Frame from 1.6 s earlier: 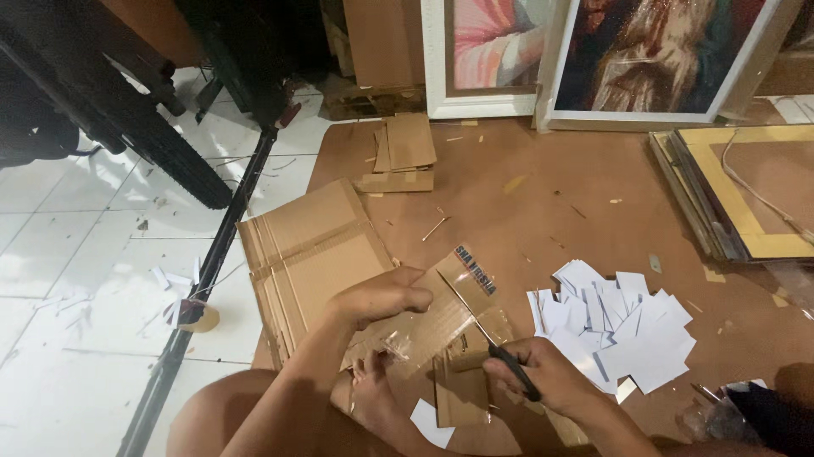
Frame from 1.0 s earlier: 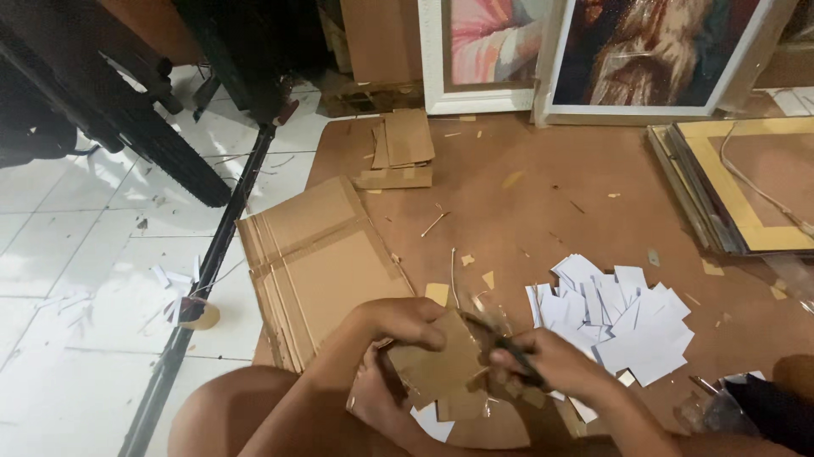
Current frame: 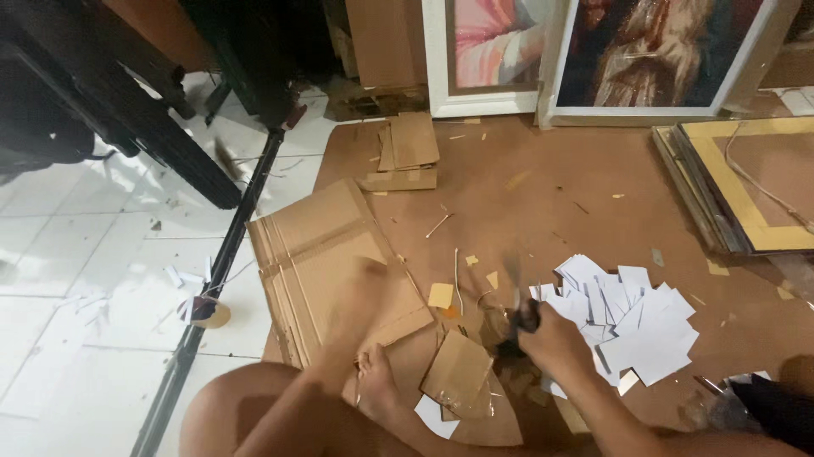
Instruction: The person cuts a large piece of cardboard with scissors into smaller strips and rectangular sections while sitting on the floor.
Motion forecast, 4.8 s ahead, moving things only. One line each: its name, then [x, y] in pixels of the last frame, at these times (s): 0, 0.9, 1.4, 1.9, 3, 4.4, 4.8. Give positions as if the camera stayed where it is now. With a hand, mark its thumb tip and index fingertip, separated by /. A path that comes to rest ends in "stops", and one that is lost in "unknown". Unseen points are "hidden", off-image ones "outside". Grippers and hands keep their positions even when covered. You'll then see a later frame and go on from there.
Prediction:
black-handled scissors: [521, 302] [487, 313] [570, 284] [485, 322] [514, 323] [481, 326] [487, 334]
small taped cardboard pieces: [458, 371] [458, 363] [487, 333] [462, 316] [477, 295] [438, 258] [452, 267]
printed cardboard scrap: [394, 257] [232, 150] stops
left hand: [375, 277]/[372, 287] [466, 356]/[464, 331] [473, 329]/[479, 326] [477, 331]/[479, 308] [494, 301]/[495, 283] [443, 249]/[427, 240] [459, 261]/[410, 256]
right hand: [510, 325]/[530, 324] [506, 338]/[492, 307] [532, 300]/[553, 273] [486, 327]/[496, 295] [486, 342]/[504, 288] [473, 348]/[502, 371] [475, 346]/[477, 366]

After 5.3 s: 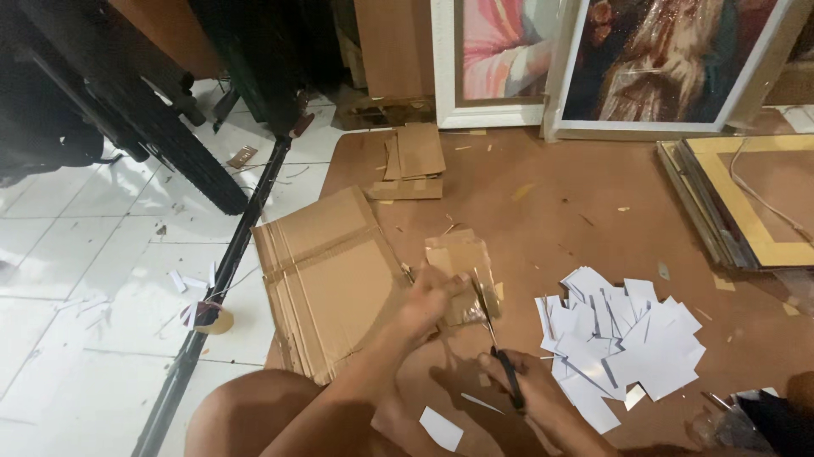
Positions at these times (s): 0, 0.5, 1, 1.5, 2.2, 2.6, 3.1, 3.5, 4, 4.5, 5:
black-handled scissors: [495, 343] [496, 342] [499, 340] [507, 331] [516, 322] [514, 327] [511, 325] [494, 339] [498, 357] [660, 350] [666, 335]
small taped cardboard pieces: [459, 277] [462, 283] [467, 288] [475, 290] [484, 296] [481, 306] [479, 335] [458, 329] [461, 336] [464, 342] [464, 342]
small brown cardboard offcut: hidden hidden hidden [502, 290] hidden hidden hidden hidden hidden hidden outside
left hand: [467, 273]/[434, 267] [474, 283]/[459, 285] [481, 288]/[470, 285] [488, 288]/[467, 279] [504, 305]/[498, 303] [498, 316]/[497, 325] [495, 344]/[477, 351] [462, 347]/[437, 326] [488, 302]/[500, 311] [384, 364]/[373, 358] [269, 280]/[250, 283]
right hand: [478, 356]/[498, 381] [479, 352]/[504, 377] [482, 348]/[503, 376] [485, 336]/[517, 377] [491, 329]/[499, 350] [488, 324]/[487, 351] [487, 320]/[490, 357] [477, 351]/[504, 382] [507, 369]/[504, 392] [641, 348]/[613, 369] [653, 323]/[617, 349]

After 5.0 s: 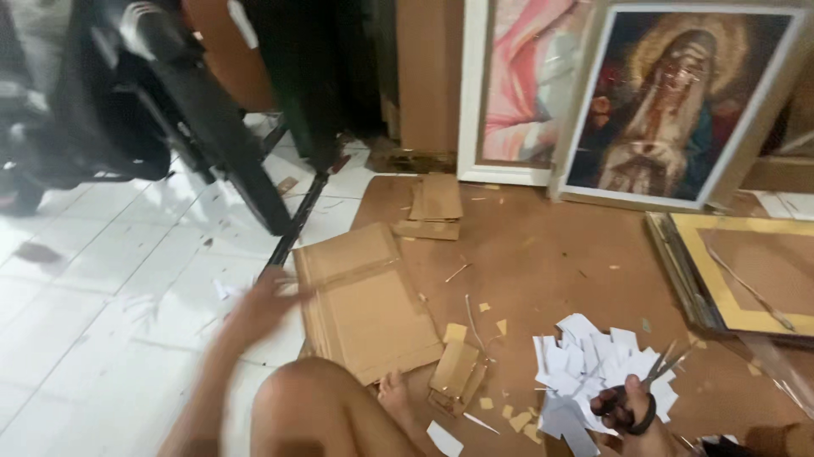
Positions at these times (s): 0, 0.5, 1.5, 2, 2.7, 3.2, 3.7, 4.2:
black-handled scissors: [645, 385] [642, 369] [563, 350] [517, 355] [456, 363] [459, 360] [461, 353] [472, 367]
large cardboard sheet: [366, 302] [366, 302] [450, 220] [453, 245] [455, 285] [453, 285] [453, 288] [452, 304]
left hand: [308, 293]/[289, 295] [286, 322]/[277, 336] [462, 307]/[449, 308] [396, 287]/[400, 281] [405, 315]/[411, 311] [406, 320]/[407, 315] [407, 317]/[415, 319] [415, 324]/[403, 322]
right hand: [633, 372]/[600, 394] [535, 331]/[517, 355] [526, 322]/[504, 309] [523, 340]/[494, 344] [445, 365]/[450, 392] [447, 360]/[459, 408] [445, 351]/[467, 387] [460, 358]/[463, 386]

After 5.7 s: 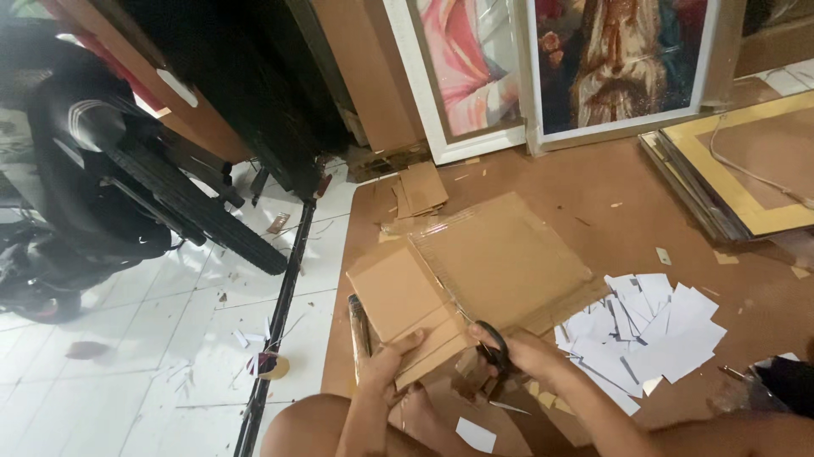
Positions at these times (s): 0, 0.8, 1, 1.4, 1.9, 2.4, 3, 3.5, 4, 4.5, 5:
black-handled scissors: [476, 330] [474, 316] [470, 321] [464, 309] [466, 305] [381, 295] [313, 294] [327, 307] [309, 302] [306, 301] [300, 298]
large cardboard sheet: [490, 273] [509, 254] [499, 269] [499, 269] [499, 269] hidden hidden hidden hidden hidden hidden
creased rectangular cardboard section: [407, 308] [411, 311] [413, 318] [410, 317] [403, 310] [302, 312] [297, 344] [297, 338] [303, 345] [299, 346] [299, 351]
left hand: [424, 330]/[418, 330] [413, 321]/[405, 328] [411, 321]/[418, 327] [403, 348]/[403, 332] [384, 315]/[395, 322] [277, 319]/[295, 321] [261, 353]/[283, 354] [263, 347]/[282, 343] [271, 356]/[289, 351] [268, 358]/[291, 358] [261, 360]/[283, 358]
right hand: [470, 323]/[482, 361] [470, 316]/[491, 344] [469, 328]/[488, 348] [461, 311]/[474, 335] [471, 300]/[486, 338] [391, 282]/[413, 320] [309, 287]/[330, 313] [335, 293]/[337, 342] [298, 305]/[321, 302] [281, 300]/[301, 317] [275, 298]/[302, 306]

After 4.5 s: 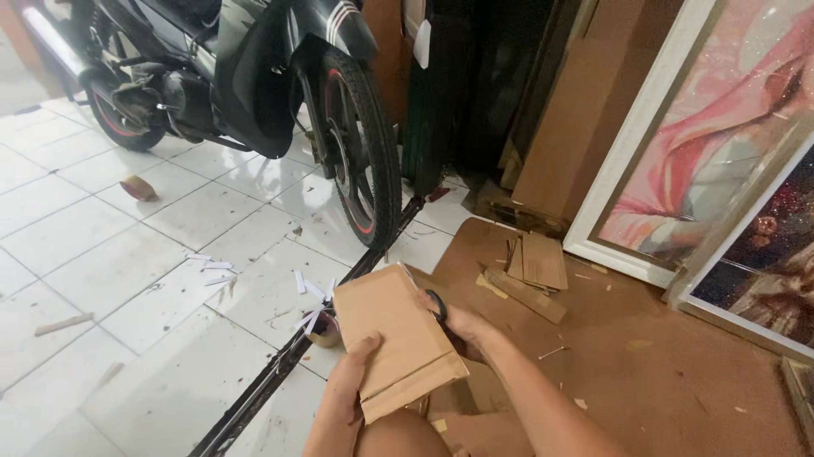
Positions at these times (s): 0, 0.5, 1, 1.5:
black-handled scissors: [432, 305] [434, 300] [519, 371] outside
creased rectangular cardboard section: [397, 340] [398, 346] [423, 316] [466, 354]
left hand: [377, 336]/[385, 347] [376, 337]/[381, 343] [415, 327]/[425, 320] [585, 424]/[581, 365]
right hand: [418, 290]/[411, 313] [413, 284]/[428, 307] [492, 409]/[509, 402] outside

